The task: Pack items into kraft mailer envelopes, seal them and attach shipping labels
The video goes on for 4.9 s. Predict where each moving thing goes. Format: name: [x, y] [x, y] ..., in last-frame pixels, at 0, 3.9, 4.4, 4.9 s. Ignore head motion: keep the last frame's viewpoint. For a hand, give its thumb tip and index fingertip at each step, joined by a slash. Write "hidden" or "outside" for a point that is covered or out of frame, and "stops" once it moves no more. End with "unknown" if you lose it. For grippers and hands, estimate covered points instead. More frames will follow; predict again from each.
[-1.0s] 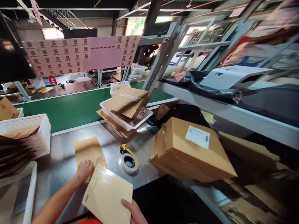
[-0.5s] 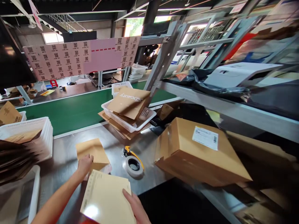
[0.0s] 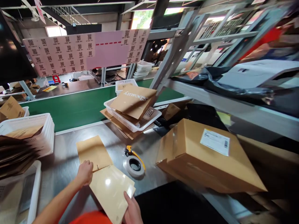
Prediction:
kraft mailer envelope: [94, 156] [74, 165] [73, 179] [100, 174]
flat glossy cream packet: [112, 191] [92, 175] [95, 180] [101, 150]
left hand: [89, 172]/[92, 170] [80, 182]/[82, 182] [77, 183]/[79, 180] [76, 194]/[69, 180]
right hand: [124, 191]/[122, 189] [98, 166]/[97, 165] [98, 167]/[97, 166] [115, 163]/[111, 153]

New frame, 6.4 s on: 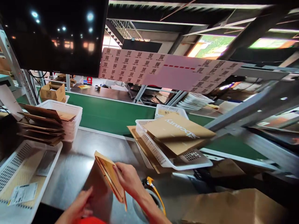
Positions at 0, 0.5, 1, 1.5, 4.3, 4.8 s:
kraft mailer envelope: [105, 184] [96, 181] [96, 178] [94, 179] [94, 171] [95, 171]
small silvery white sachet: [46, 163] [46, 163] [46, 163] [46, 163] hidden [104, 211]
right hand: [114, 165]/[116, 175] [106, 201]/[106, 205] [100, 207]/[98, 208] [96, 201]/[93, 199] unknown

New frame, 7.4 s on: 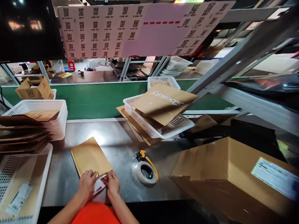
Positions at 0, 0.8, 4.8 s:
kraft mailer envelope: [91, 159] [90, 160] [84, 164]
left hand: [93, 178]/[96, 173] [93, 182]/[96, 174] [70, 194]/[77, 185]
right hand: [106, 170]/[106, 172] [94, 178]/[97, 181] outside

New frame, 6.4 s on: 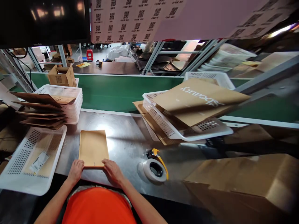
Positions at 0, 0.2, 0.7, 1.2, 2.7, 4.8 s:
white shipping label: [40, 162] [40, 162] [40, 162] [40, 162] [54, 146] [107, 180]
left hand: [82, 166]/[84, 166] [81, 164]/[84, 166] [82, 163]/[83, 164] [94, 175]/[100, 168] [51, 149]/[53, 143] unknown
right hand: [105, 167]/[102, 167] [105, 165]/[103, 166] [105, 163]/[105, 165] [105, 164]/[105, 162] unknown

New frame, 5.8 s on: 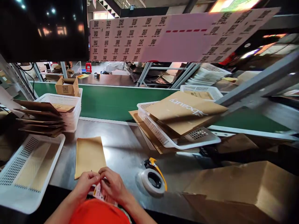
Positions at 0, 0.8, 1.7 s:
white shipping label: [103, 192] [98, 173] [91, 167]
right hand: [103, 179]/[100, 180] [101, 163]/[105, 159] [94, 159]/[93, 153]

